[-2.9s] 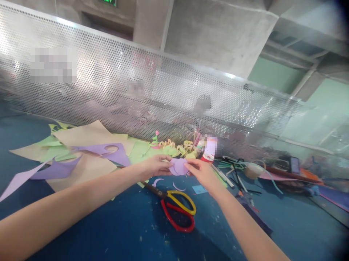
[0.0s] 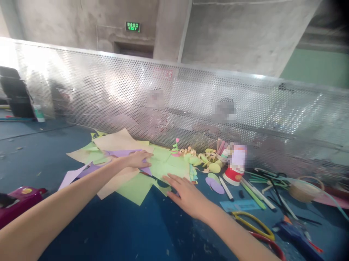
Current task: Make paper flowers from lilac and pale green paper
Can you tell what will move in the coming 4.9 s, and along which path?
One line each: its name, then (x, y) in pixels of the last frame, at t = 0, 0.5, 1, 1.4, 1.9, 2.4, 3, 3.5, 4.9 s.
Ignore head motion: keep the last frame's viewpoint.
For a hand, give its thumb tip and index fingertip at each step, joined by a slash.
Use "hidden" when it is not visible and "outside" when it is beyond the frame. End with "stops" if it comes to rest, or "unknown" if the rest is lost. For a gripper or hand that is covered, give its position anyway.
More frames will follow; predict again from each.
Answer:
small pale green paper sheet: (173, 168) (171, 166) (169, 153) (198, 163) (189, 185) (185, 186) (190, 177) (192, 181) (190, 182)
right hand: (169, 193)/(164, 178) (168, 193)/(164, 182) (178, 176)/(181, 163) (208, 174)/(205, 172) (205, 188)/(199, 181) (198, 200)/(190, 190) (201, 188)/(202, 190) (202, 185)/(205, 189) (202, 185)/(202, 188)

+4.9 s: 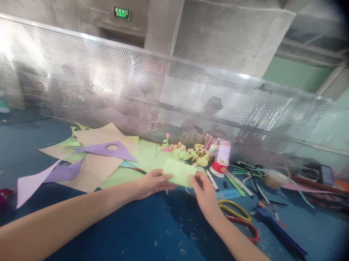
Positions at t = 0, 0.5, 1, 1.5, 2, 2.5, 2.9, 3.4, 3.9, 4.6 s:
left hand: (174, 175)/(180, 177) (173, 176)/(179, 176) (174, 177)/(178, 178) (175, 181)/(179, 180) (176, 182)/(179, 181) (175, 181)/(179, 179) (176, 181)/(179, 179) (166, 165)/(175, 170) (166, 165)/(171, 164) (169, 173)/(177, 173)
right hand: (191, 176)/(190, 180) (191, 176)/(190, 178) (191, 176)/(191, 179) (192, 176)/(191, 177) (193, 176)/(192, 178) (190, 176)/(190, 182) (191, 177)/(194, 185) (188, 181)/(189, 170) (189, 186)/(188, 183) (194, 174)/(194, 172)

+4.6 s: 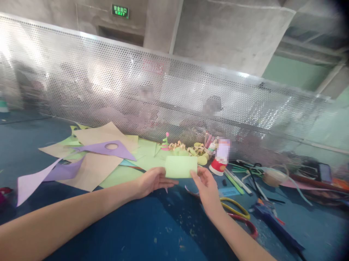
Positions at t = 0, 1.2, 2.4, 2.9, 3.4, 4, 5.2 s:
small pale green paper sheet: (181, 167) (180, 171) (181, 174) (181, 174) (182, 174) (183, 169) (182, 167)
left hand: (168, 171)/(177, 171) (173, 176)/(177, 172) (174, 177)/(178, 177) (174, 177)/(178, 177) (176, 180)/(179, 179) (176, 180)/(178, 180) (179, 181)/(178, 182)
right hand: (193, 172)/(193, 170) (192, 173)/(191, 172) (194, 173)/(194, 177) (194, 173)/(193, 177) (194, 173)/(195, 178) (179, 181)/(173, 178) (197, 171)/(190, 172)

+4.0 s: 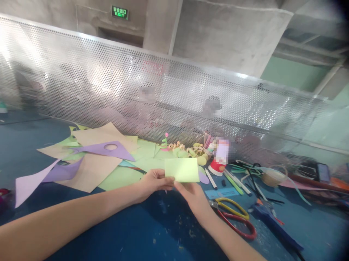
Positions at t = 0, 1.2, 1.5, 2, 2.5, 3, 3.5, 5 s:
small pale green paper sheet: (182, 170) (181, 167) (191, 163) (174, 187) (173, 182) (174, 184) (179, 185) (170, 173)
left hand: (175, 180)/(177, 181) (178, 181)/(177, 182) (177, 180)/(174, 179) (173, 177)/(175, 181) (170, 172)/(171, 173) (172, 174)/(172, 172) (171, 175)/(171, 179) (166, 176)/(171, 162)
right hand: (178, 181)/(172, 179) (196, 171)/(189, 172) (205, 168)/(199, 168) (185, 176)/(187, 191) (184, 178)/(187, 193) (193, 172)/(183, 173) (181, 179)/(178, 178) (238, 217)/(232, 211)

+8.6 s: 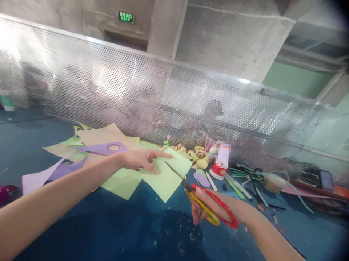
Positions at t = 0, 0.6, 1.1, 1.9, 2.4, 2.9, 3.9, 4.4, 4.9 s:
red and yellow scissors: (196, 194) (195, 194) (196, 197) (194, 196) (193, 195) (192, 193) (192, 195) (225, 201) hidden
small pale green paper sheet: (167, 173) (167, 172) (167, 177) (168, 178) (168, 178) (167, 178) (167, 183) (160, 174) (139, 153)
left hand: (159, 174)/(172, 156) (158, 173)/(172, 156) (159, 178)/(174, 159) (159, 179)/(176, 159) (159, 179)/(176, 159) (158, 178)/(175, 159) (159, 183)/(176, 163) (152, 176)/(166, 159) (132, 152)/(142, 138)
right hand: (193, 192)/(202, 214) (194, 190)/(193, 213) (194, 189)/(195, 218) (192, 190)/(200, 216) unknown

